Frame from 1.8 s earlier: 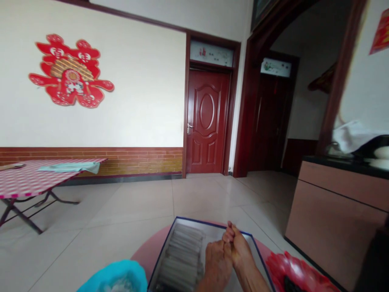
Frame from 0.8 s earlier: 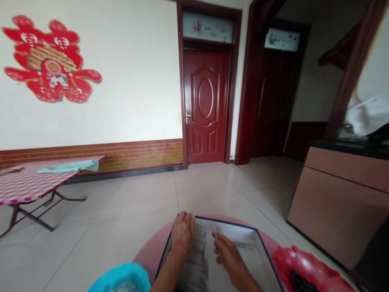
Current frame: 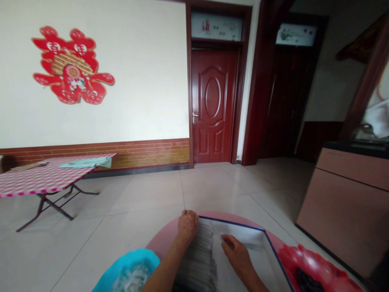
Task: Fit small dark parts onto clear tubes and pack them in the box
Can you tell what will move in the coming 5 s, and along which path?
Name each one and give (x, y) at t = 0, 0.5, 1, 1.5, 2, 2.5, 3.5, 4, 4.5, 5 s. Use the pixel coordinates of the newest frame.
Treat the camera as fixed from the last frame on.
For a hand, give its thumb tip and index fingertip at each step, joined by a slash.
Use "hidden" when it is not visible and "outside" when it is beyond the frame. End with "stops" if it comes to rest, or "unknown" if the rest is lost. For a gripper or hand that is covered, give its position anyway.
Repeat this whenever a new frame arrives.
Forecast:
clear plastic tube: (219, 236) (198, 221) (213, 213) (219, 214) hidden hidden hidden hidden hidden hidden
clear pen barrel: (252, 247) (252, 247) (252, 247) (252, 247) (252, 247) (240, 241) (223, 224) (218, 218) (216, 221) (216, 222)
small dark pen cap: (226, 239) (226, 239) (226, 239) (226, 239) (226, 239) (226, 239) (224, 224) (223, 220) (220, 222) (220, 223)
left hand: (197, 214)/(196, 218) (195, 209)/(196, 217) (210, 212)/(211, 214) (218, 218)/(221, 213) (186, 220)/(187, 221) unknown
right hand: (223, 241)/(219, 237) (203, 236)/(197, 234) (217, 217)/(215, 211) (220, 214)/(217, 217) (228, 212)/(224, 210) (232, 230)/(227, 230) (232, 229)/(227, 229) (226, 226)/(221, 223) (221, 228)/(217, 225) (222, 227)/(220, 226)

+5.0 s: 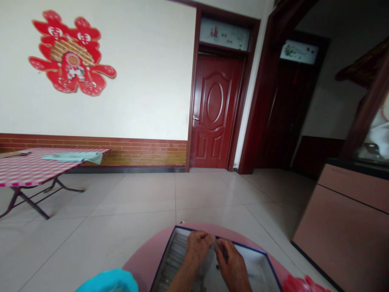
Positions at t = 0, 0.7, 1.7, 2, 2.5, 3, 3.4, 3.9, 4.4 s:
left hand: (213, 235)/(211, 244) (214, 235)/(212, 247) (218, 243)/(221, 240) (215, 244)/(217, 247) (220, 249)/(223, 249) stops
right hand: (217, 247)/(215, 245) (219, 246)/(212, 251) (223, 241)/(218, 237) (222, 240)/(218, 246) (227, 247)/(221, 247) (227, 246)/(221, 252) (225, 245)/(222, 251) unknown

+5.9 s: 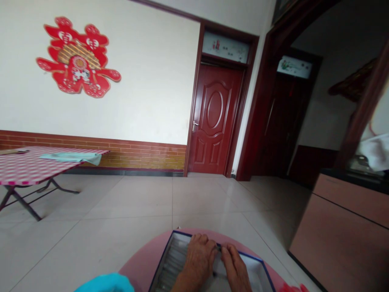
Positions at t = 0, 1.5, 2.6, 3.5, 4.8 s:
clear pen barrel: (210, 246) (209, 247) (208, 246) (201, 252) (204, 252)
small dark pen cap: (219, 247) (218, 249) (220, 251) (216, 262) hidden
right hand: (223, 250)/(219, 250) (222, 251)/(216, 256) (221, 254)/(218, 254) (220, 269)/(214, 264) outside

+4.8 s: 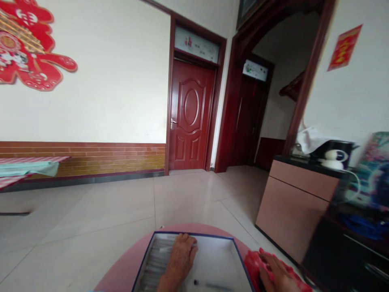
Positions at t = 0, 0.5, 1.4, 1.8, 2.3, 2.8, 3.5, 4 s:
clear pen barrel: (185, 244) (181, 246) (183, 248) (182, 246) (184, 245) (180, 242) (165, 242) (163, 243)
thin dark pen refill: hidden hidden hidden hidden hidden (200, 238) (199, 246) hidden
left hand: (194, 245)/(197, 246) (192, 243)/(195, 244) (194, 245)/(199, 236) (193, 245)/(197, 235) (195, 245)/(199, 236) (190, 242)/(195, 241) (184, 239)/(188, 234) (182, 246)/(186, 240)
right hand: (260, 266)/(256, 258) (197, 239)/(195, 246) (202, 239)/(199, 245) (199, 241)/(196, 239) (203, 239)/(198, 243) (215, 233)/(210, 234) (208, 248)/(204, 251) outside

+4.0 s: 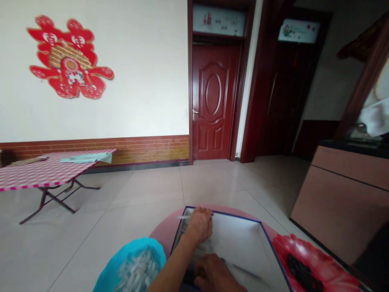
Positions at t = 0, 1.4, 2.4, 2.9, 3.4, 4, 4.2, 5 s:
clear pen barrel: (194, 216) (234, 214) (236, 211) (235, 212) (232, 213) (241, 211) (233, 219) (223, 233)
left hand: (210, 220)/(213, 216) (223, 219)/(226, 217) (232, 221)/(235, 225) (231, 224)/(232, 227) (234, 225)/(234, 231) (227, 238)/(227, 241) (223, 238)/(223, 235) (152, 245)/(149, 254)
right hand: (206, 277)/(199, 275) (243, 211)/(238, 211) (235, 212)/(228, 212) (234, 212)/(227, 212) unknown

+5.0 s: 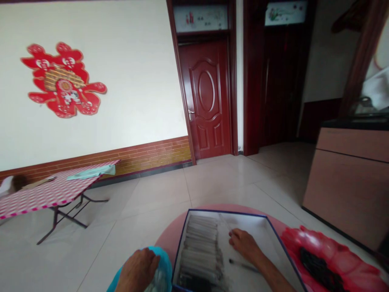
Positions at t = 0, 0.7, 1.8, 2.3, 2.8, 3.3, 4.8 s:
clear pen barrel: (229, 232) (214, 228) hidden hidden hidden hidden hidden
clear pen with dark cap: (245, 266) (245, 266) (240, 250) (226, 213) (220, 216) (217, 216) (216, 218)
right hand: (233, 235)/(231, 241) (230, 239)/(220, 229) (241, 250)/(236, 251) (230, 209)/(229, 211) (231, 215)/(230, 224) (230, 217)/(227, 216) (231, 219)/(228, 219)

